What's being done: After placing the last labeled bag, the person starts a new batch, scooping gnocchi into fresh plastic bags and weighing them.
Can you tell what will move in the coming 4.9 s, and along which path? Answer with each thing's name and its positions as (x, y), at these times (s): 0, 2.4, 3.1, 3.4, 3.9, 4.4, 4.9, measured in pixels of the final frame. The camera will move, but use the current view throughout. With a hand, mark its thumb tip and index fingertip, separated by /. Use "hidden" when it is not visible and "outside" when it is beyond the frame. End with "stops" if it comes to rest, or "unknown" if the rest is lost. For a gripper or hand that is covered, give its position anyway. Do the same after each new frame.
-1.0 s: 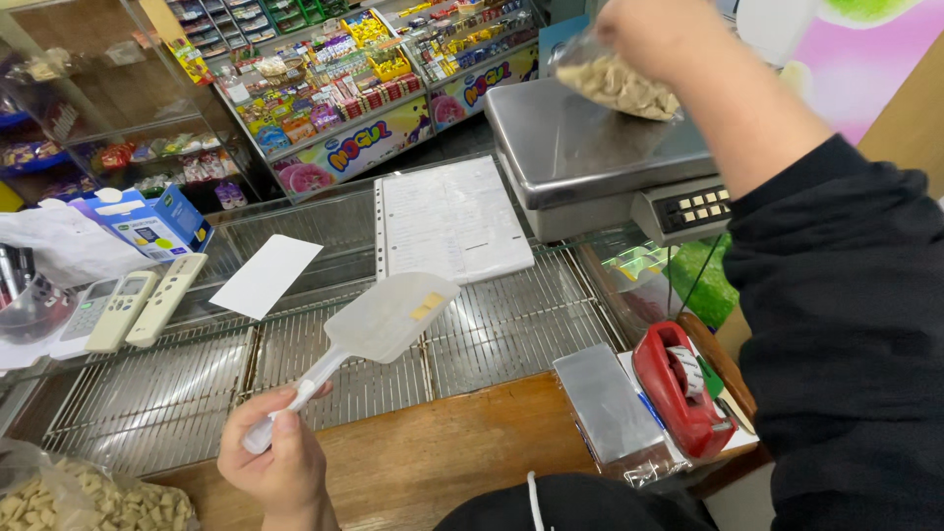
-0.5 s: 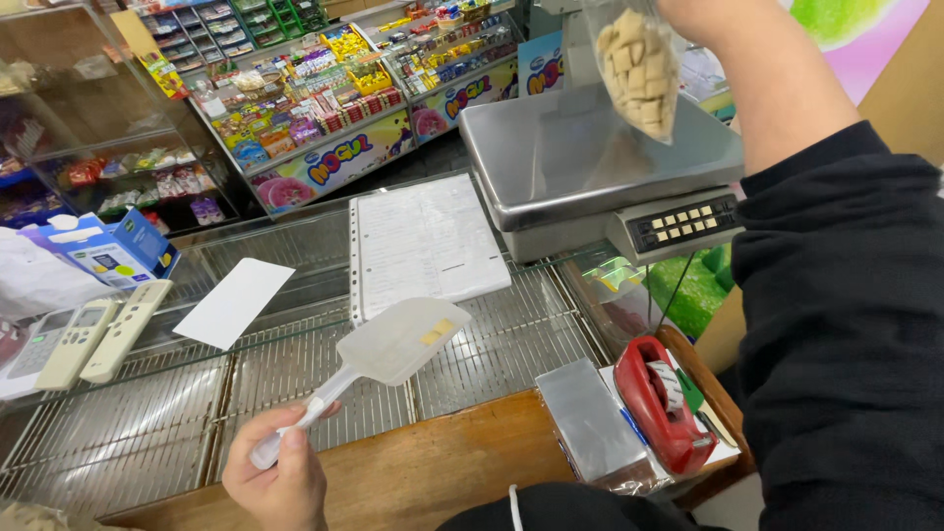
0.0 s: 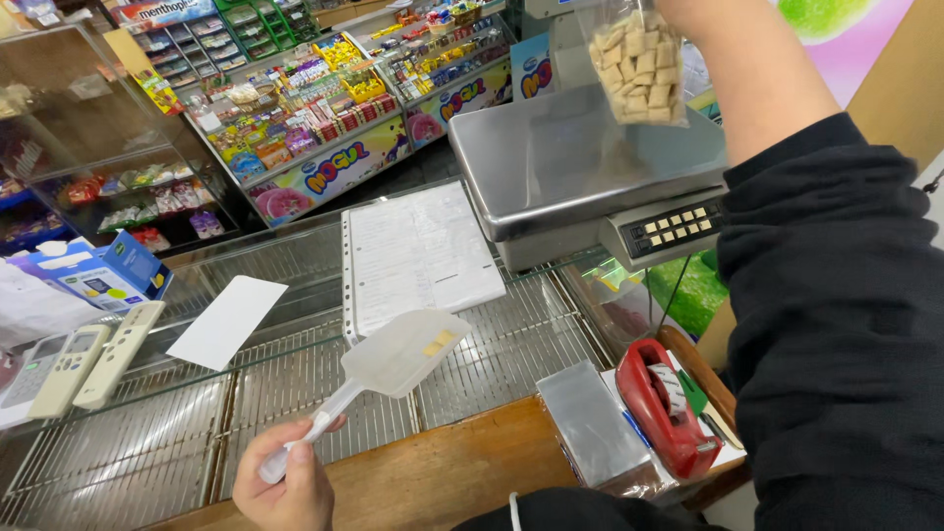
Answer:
white plastic scoop: (392, 360) outside outside outside outside (273, 528) outside
small clear bag of gnocchi: (637, 62) (557, 463) (527, 467) (524, 463) stops
left hand: (306, 449)/(306, 436) outside outside outside outside outside outside
right hand: (658, 3)/(655, 13) (590, 400)/(585, 395) (521, 417)/(518, 427) (519, 426)/(521, 428) (606, 471)/(604, 450) (560, 405)/(558, 386) (560, 384)/(562, 388)

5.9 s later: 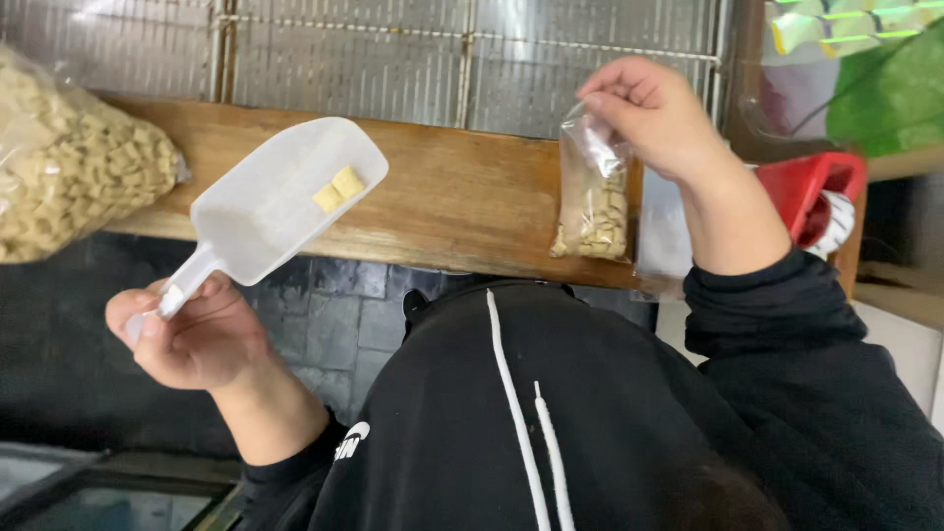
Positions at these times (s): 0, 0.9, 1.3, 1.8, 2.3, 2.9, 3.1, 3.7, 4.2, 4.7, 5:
white plastic scoop: (274, 211) (101, 283) outside outside (137, 141) (426, 226) (514, 267) (554, 314) (534, 177) (422, 111) (412, 125)
small clear plastic bag: (593, 170) (467, 175) (453, 176) hidden hidden (457, 188) (457, 188) (467, 162) (385, 106) (287, 144) (276, 153)
left hand: (156, 323)/(153, 318) (40, 431)/(36, 422) outside outside (13, 268)/(42, 259) outside (260, 248)/(282, 213) (483, 146)/(489, 136) (355, 109)/(355, 109) (260, 162)/(260, 141) (268, 198)/(257, 172)
right hand: (591, 108)/(582, 105) (504, 151)/(503, 145) (423, 133)/(426, 102) (133, 204)/(116, 171) (179, 232)/(154, 231) (407, 247)/(395, 254) (470, 293)/(446, 292) (502, 345)/(487, 345) (488, 234)/(486, 247) (410, 152)/(410, 143) (415, 165)/(387, 159)

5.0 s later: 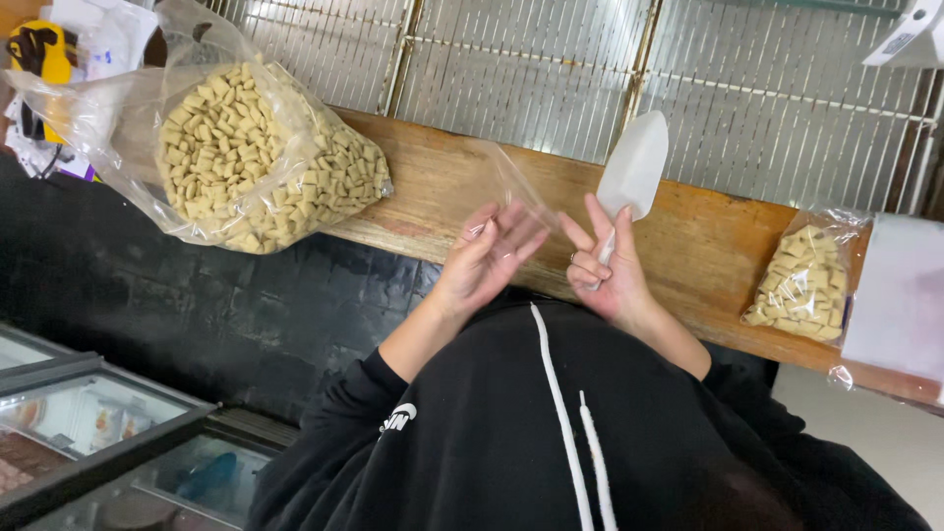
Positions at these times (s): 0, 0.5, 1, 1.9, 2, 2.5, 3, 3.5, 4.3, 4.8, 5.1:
white plastic scoop: (631, 177) (597, 189) (691, 149) (683, 140) (658, 149) (798, 162) (678, 203) (721, 157) (708, 189) (724, 179) (701, 175)
small clear plastic bag: (504, 192) (516, 253) (577, 236) (592, 262) (597, 259) (611, 214) (549, 211) (596, 239) (616, 255) (640, 209) (598, 208)
left hand: (495, 234)/(496, 211) (500, 273)/(506, 262) (484, 273)/(519, 238) (594, 253)/(579, 241) (588, 254)/(588, 214) (588, 231)/(583, 223) (544, 232)/(536, 206) (560, 297)/(548, 236) (596, 260)/(599, 252) (633, 260)/(619, 250) (628, 265)/(632, 262)
right hand: (629, 217)/(590, 204) (588, 233)/(568, 225) (624, 245)/(642, 199) (631, 240)/(636, 232) (622, 248)/(632, 240) (684, 229)/(697, 211) (661, 244)/(630, 253) (645, 228)/(658, 197) (658, 269)/(678, 250) (643, 254)/(660, 239) (634, 247)/(636, 257)

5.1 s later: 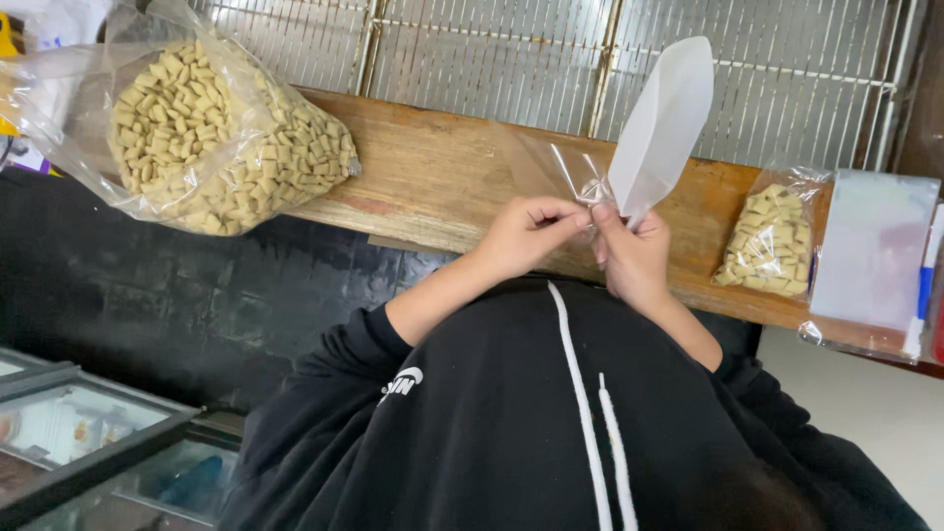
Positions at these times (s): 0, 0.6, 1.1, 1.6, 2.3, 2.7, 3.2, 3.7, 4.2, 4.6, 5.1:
white plastic scoop: (659, 136) (660, 143) (616, 118) (547, 121) (207, 99) (233, 114) (242, 128) (211, 110) (283, 97) (275, 126) (255, 111)
small clear plastic bag: (561, 174) (563, 207) (548, 208) (503, 231) (272, 266) (259, 251) (222, 227) outside (98, 83) (185, 105) (170, 132)
left hand: (591, 227)/(595, 225) (574, 238)/(580, 233) (528, 260)/(528, 260) (492, 270)/(479, 254) (262, 280)/(248, 292) (266, 238)/(271, 243) (228, 201)/(231, 207) outside (99, 129)/(60, 41) (145, 121)/(170, 113) (171, 124)/(175, 143)
right hand: (598, 213)/(601, 223) (603, 220)/(631, 198) (588, 204)/(599, 205) (538, 213)/(551, 215) (255, 95)/(279, 93) (270, 118)/(291, 112) (265, 125)/(278, 143) (249, 100)/(273, 112) (329, 91)/(364, 114) (317, 117)/(363, 129) (303, 113)/(329, 140)

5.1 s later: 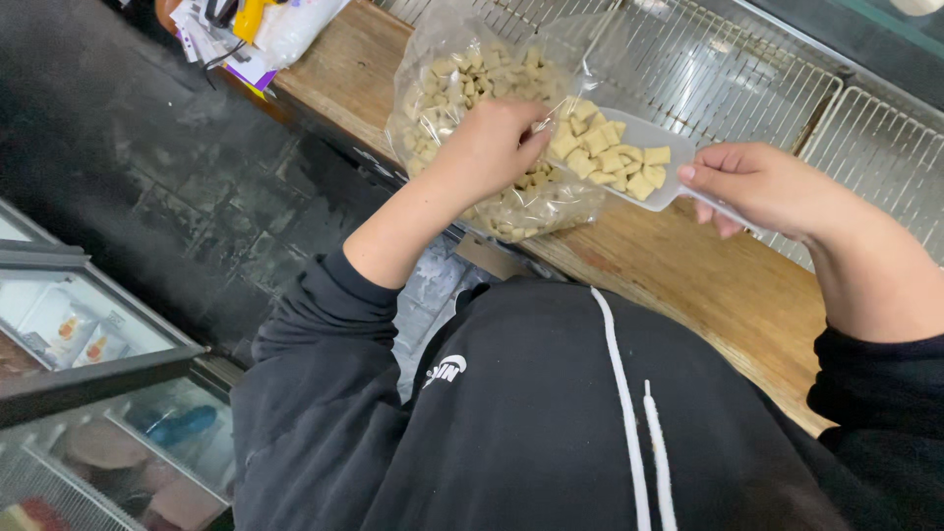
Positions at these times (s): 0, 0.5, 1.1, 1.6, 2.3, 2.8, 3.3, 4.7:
white plastic scoop: (619, 156) (595, 148) (581, 135) (577, 119) (578, 112) (619, 120) (650, 122) (544, 134)
small clear plastic bag: (538, 145) (525, 143) (526, 136) (533, 131) (524, 122) (530, 107) (508, 74) (525, 106)
left hand: (546, 138)/(533, 155) (538, 128)/(547, 106) (537, 127)/(549, 114) (526, 121)/(536, 115) (517, 98)/(516, 119) (500, 74)/(508, 87) (461, 47)/(471, 56) (520, 67)/(518, 86)
right hand: (681, 182)/(697, 218) (650, 186)/(643, 206) (629, 156)/(623, 172) (619, 120)/(660, 142) (628, 120)/(635, 120) (698, 152)/(691, 151) (724, 152)/(706, 162) (573, 94)/(579, 116)

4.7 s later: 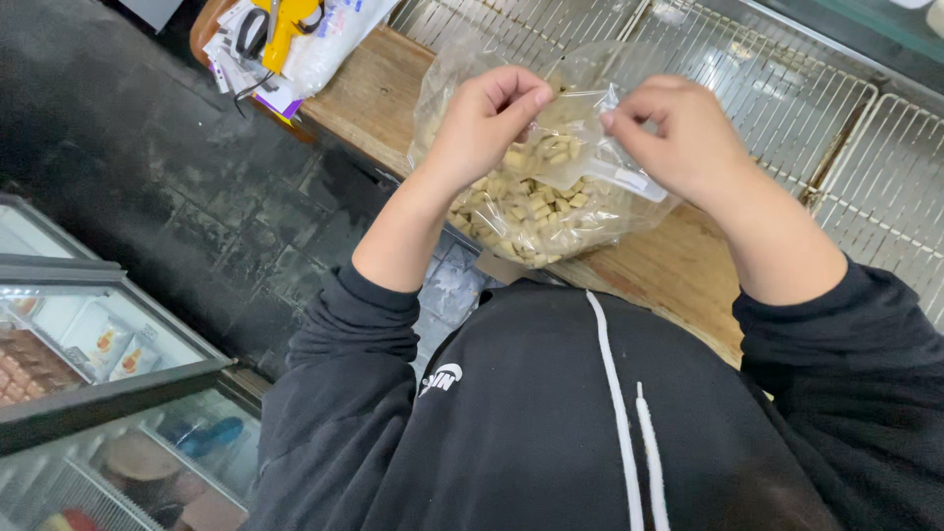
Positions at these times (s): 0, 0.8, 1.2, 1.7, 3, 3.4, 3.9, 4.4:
white plastic scoop: (572, 162) (556, 150) (547, 151) (539, 179) (642, 120) (625, 131) (583, 106) (602, 122)
small clear plastic bag: (553, 136) (506, 131) (501, 127) (503, 111) (536, 137) (546, 141) (532, 134) (446, 128)
left hand: (549, 100)/(547, 118) (489, 112)/(469, 115) (468, 90)/(478, 109) (481, 94)/(471, 97) (562, 95)/(549, 118) (580, 103)/(560, 131) (542, 93)/(557, 83) (325, 103)/(356, 90)
right hand: (602, 123)/(608, 143) (592, 176)/(603, 165) (586, 170)/(605, 183) (564, 190)/(591, 204) (718, 138)/(724, 181) (677, 134)/(708, 183) (713, 154)/(678, 168) (653, 156)/(669, 168)

